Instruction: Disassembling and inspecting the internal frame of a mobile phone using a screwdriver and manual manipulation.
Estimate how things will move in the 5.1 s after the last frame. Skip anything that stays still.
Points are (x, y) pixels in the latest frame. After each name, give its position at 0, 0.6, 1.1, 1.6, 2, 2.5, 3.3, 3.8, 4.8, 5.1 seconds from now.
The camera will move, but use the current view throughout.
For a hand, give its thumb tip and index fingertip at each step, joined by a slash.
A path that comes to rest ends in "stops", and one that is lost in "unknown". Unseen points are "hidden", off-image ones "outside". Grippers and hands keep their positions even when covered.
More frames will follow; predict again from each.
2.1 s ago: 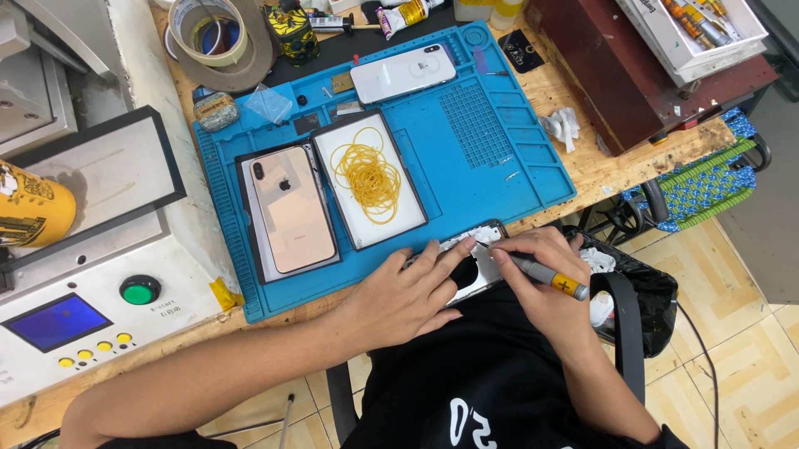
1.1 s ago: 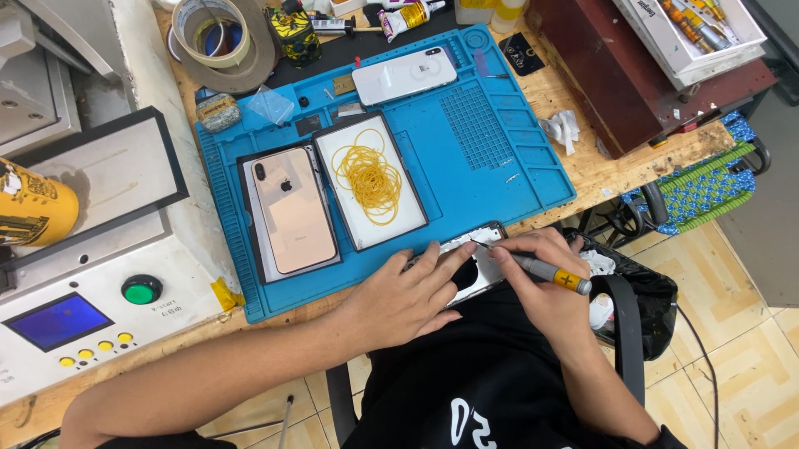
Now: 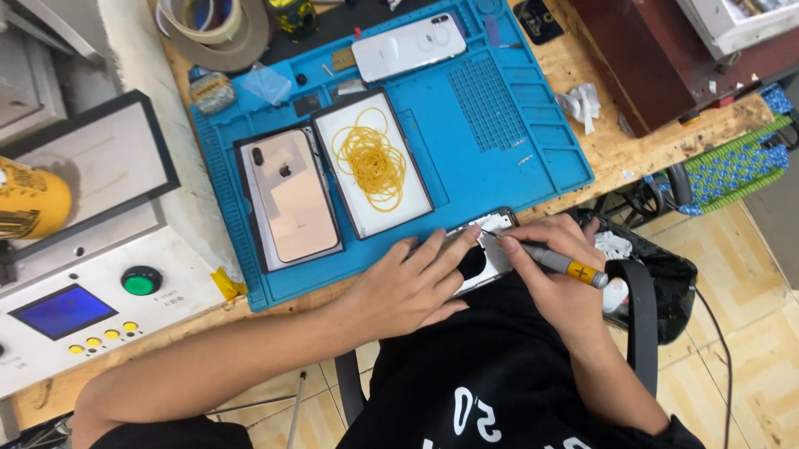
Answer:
gray and yellow screwdriver: (554, 261) (562, 261) (523, 266) (514, 257) (510, 248) (505, 250) (511, 123) (502, 127) (582, 237) (567, 234)
left hand: (469, 305)/(445, 272) (468, 306)/(443, 277) (468, 310)/(445, 281) stops
right hand: (504, 234)/(507, 232) (519, 237)/(514, 239) (515, 252)/(501, 243) (505, 254)/(495, 237) (505, 248)/(493, 225) (503, 242)/(492, 229) (501, 136)/(499, 118) (502, 137)/(495, 122) (561, 221)/(548, 245) (539, 220)/(541, 246)

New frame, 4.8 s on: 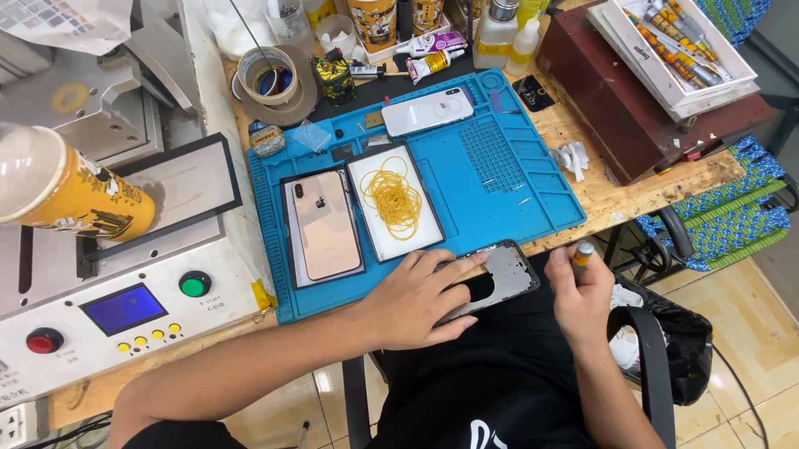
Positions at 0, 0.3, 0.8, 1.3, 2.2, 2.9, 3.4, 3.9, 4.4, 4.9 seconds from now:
gray and yellow screwdriver: (581, 264) (567, 262) (561, 264) stops
right hand: (561, 249)/(551, 271) (542, 250)/(545, 273) (534, 250)/(542, 273) stops

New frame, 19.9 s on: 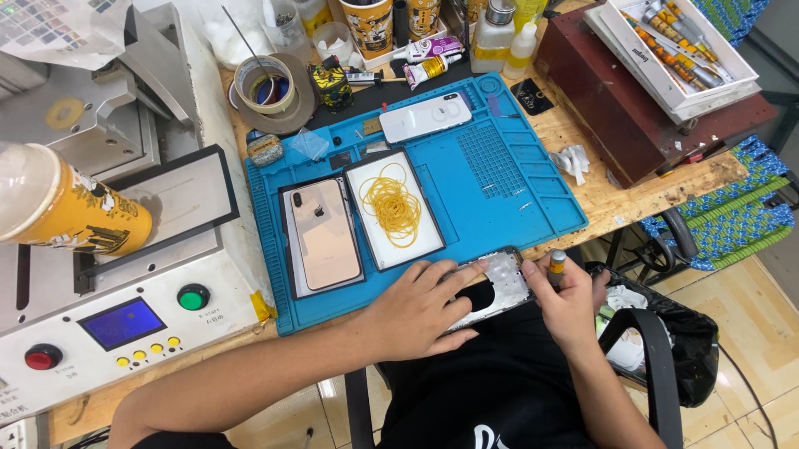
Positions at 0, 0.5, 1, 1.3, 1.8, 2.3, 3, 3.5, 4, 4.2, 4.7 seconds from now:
left hand: (474, 333)/(456, 310) (474, 334)/(456, 310) (475, 333)/(456, 311) (474, 334)/(456, 310) (474, 333)/(457, 311) (474, 333)/(456, 311) (472, 334)/(456, 309) (461, 322)/(457, 307) (462, 324)/(457, 310) (462, 329)/(457, 309) (471, 328)/(456, 308)

